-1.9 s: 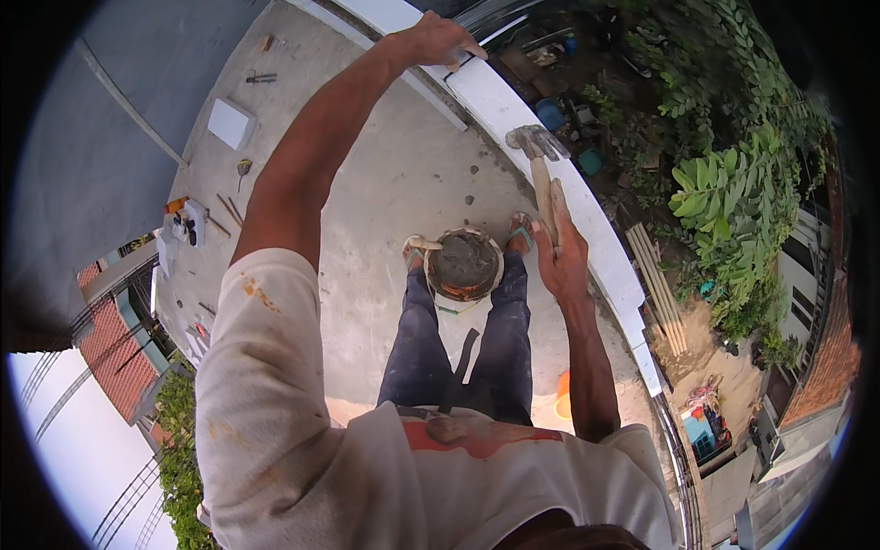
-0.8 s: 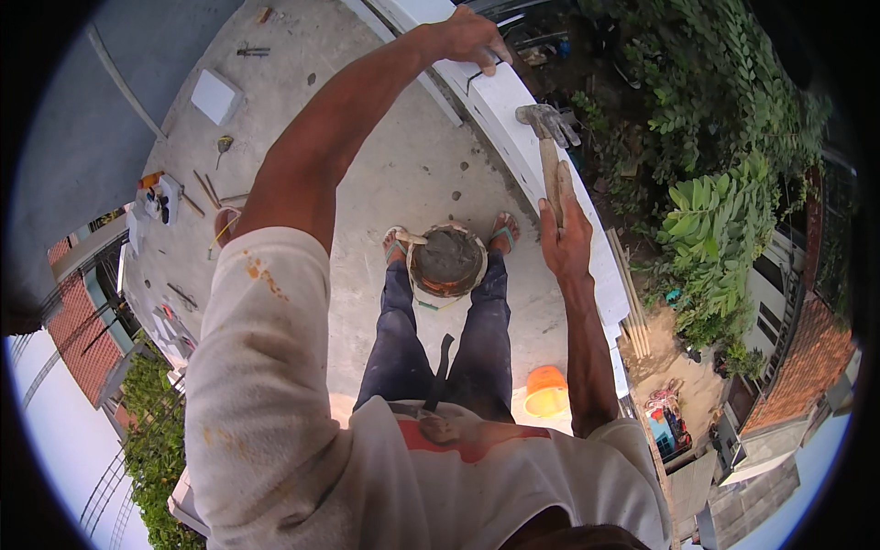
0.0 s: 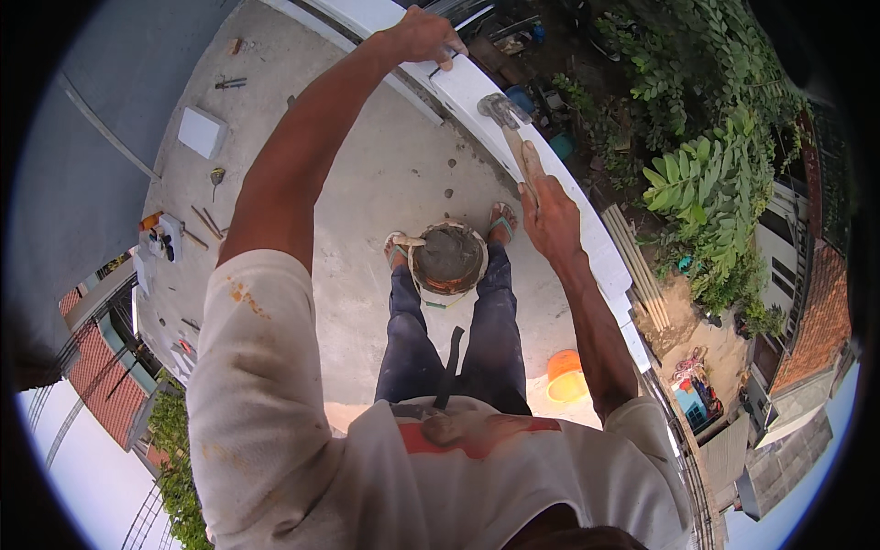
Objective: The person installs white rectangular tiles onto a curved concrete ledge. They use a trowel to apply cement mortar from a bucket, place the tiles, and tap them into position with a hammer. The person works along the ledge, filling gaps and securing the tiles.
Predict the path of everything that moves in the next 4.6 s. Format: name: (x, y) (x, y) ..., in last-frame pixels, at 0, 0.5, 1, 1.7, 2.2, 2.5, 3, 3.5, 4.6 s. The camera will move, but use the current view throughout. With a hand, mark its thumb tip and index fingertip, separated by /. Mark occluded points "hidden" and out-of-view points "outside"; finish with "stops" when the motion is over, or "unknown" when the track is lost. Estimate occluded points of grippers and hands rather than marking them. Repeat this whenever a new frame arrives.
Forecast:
claw hammer with wooden handle: (514, 143) (537, 337) (582, 328) (581, 305) (585, 307) (588, 311) (584, 311) (588, 317) (566, 208)
left hand: (435, 66)/(453, 51) (509, 155)/(543, 131) (532, 209)/(585, 203) (530, 202)/(583, 199) (530, 204)/(583, 201) (529, 206)/(583, 202) (531, 208)/(585, 206) (533, 211)/(587, 207) (440, 97)/(436, 66)
right hand: (518, 195)/(525, 153) (531, 341)/(543, 322) (582, 320)/(582, 319) (588, 297)/(590, 293) (587, 301)/(589, 297) (587, 301)/(588, 300) (586, 304)/(587, 301) (589, 309)/(589, 305) (569, 263)/(576, 246)

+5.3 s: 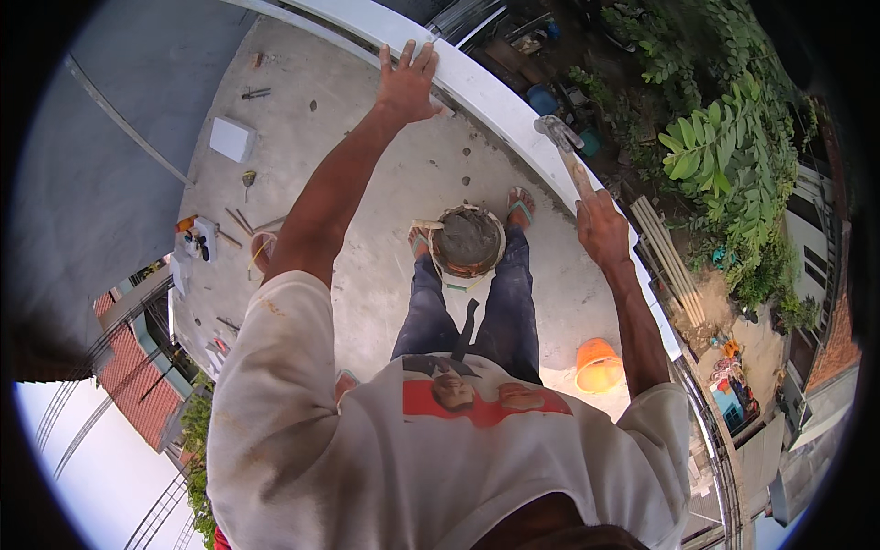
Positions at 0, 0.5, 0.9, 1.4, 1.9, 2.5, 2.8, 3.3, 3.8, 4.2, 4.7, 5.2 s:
claw hammer with wooden handle: (573, 165) (594, 202) (597, 214) (584, 234) (540, 240) (591, 306) (566, 342) (528, 389) (528, 394) (527, 398) (535, 275) (532, 250)
left hand: (438, 109)/(435, 55) (477, 115)/(509, 87) unknown
right hand: (580, 208)/(582, 190) (602, 241)/(602, 213) (605, 251)/(606, 219) (582, 267)/(591, 241) (557, 272)/(562, 266) (575, 325)/(580, 324) (557, 382)/(560, 382) (514, 408)/(515, 408) (513, 403)/(512, 406) (524, 403)/(523, 406) (536, 296)/(544, 281) (463, 238)/(462, 244)

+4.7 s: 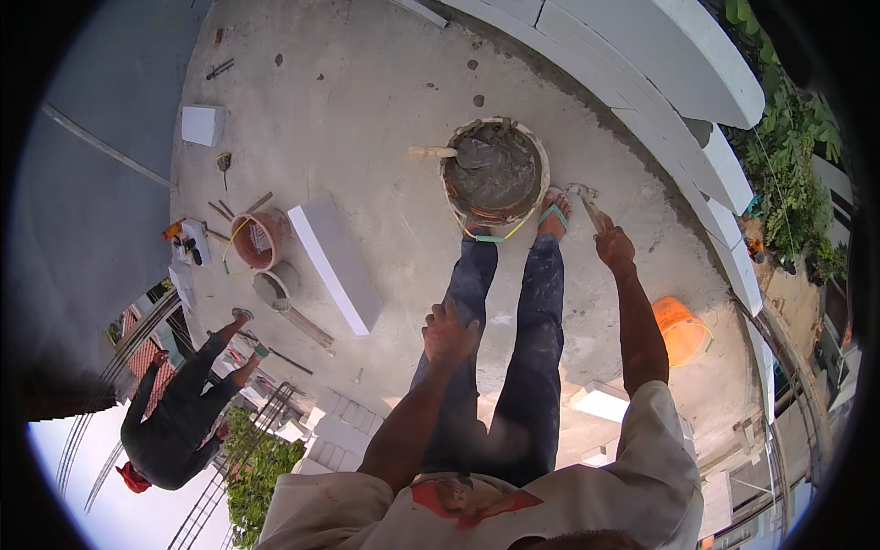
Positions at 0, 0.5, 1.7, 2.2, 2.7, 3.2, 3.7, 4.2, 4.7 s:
claw hammer with wooden handle: (591, 210) (588, 181) stops
mortar trowel with wooden handle: (457, 153) (457, 153) (474, 93) outside (547, 42) (616, 102) (557, 202) (526, 170) (502, 182)
left hand: (475, 327)/(448, 302) (492, 323)/(469, 315) (491, 312)/(468, 307) (492, 317)/(467, 310) (491, 314)/(467, 306) (492, 315)/(468, 306) (490, 311)/(468, 304) (490, 317)/(467, 309) (483, 316)/(462, 308)
right hand: (598, 238)/(605, 216) (484, 167)/(486, 180) (506, 122)/(521, 114) (459, 9)/outside (569, 71)/(580, 60) (640, 138)/(652, 124) (569, 226)/(575, 228) (545, 201)/(551, 186) (507, 206)/(510, 195)

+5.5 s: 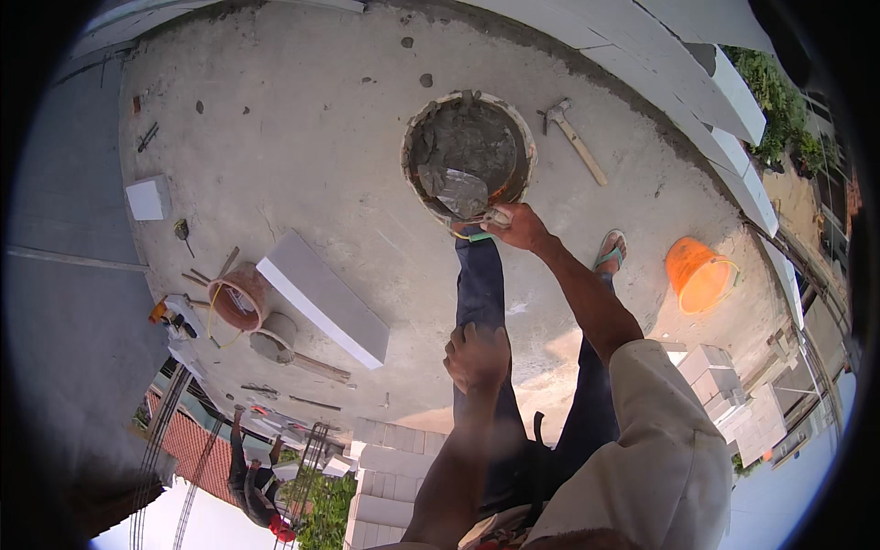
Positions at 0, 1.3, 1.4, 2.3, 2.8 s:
mortar trowel with wooden handle: (467, 198) (723, 159) (719, 167) (676, 155) (495, 197)
right hand: (485, 228)/(485, 209) (719, 196)/(730, 178) (710, 203)/(723, 186) (660, 184)/(677, 175) (527, 225)/(525, 211)

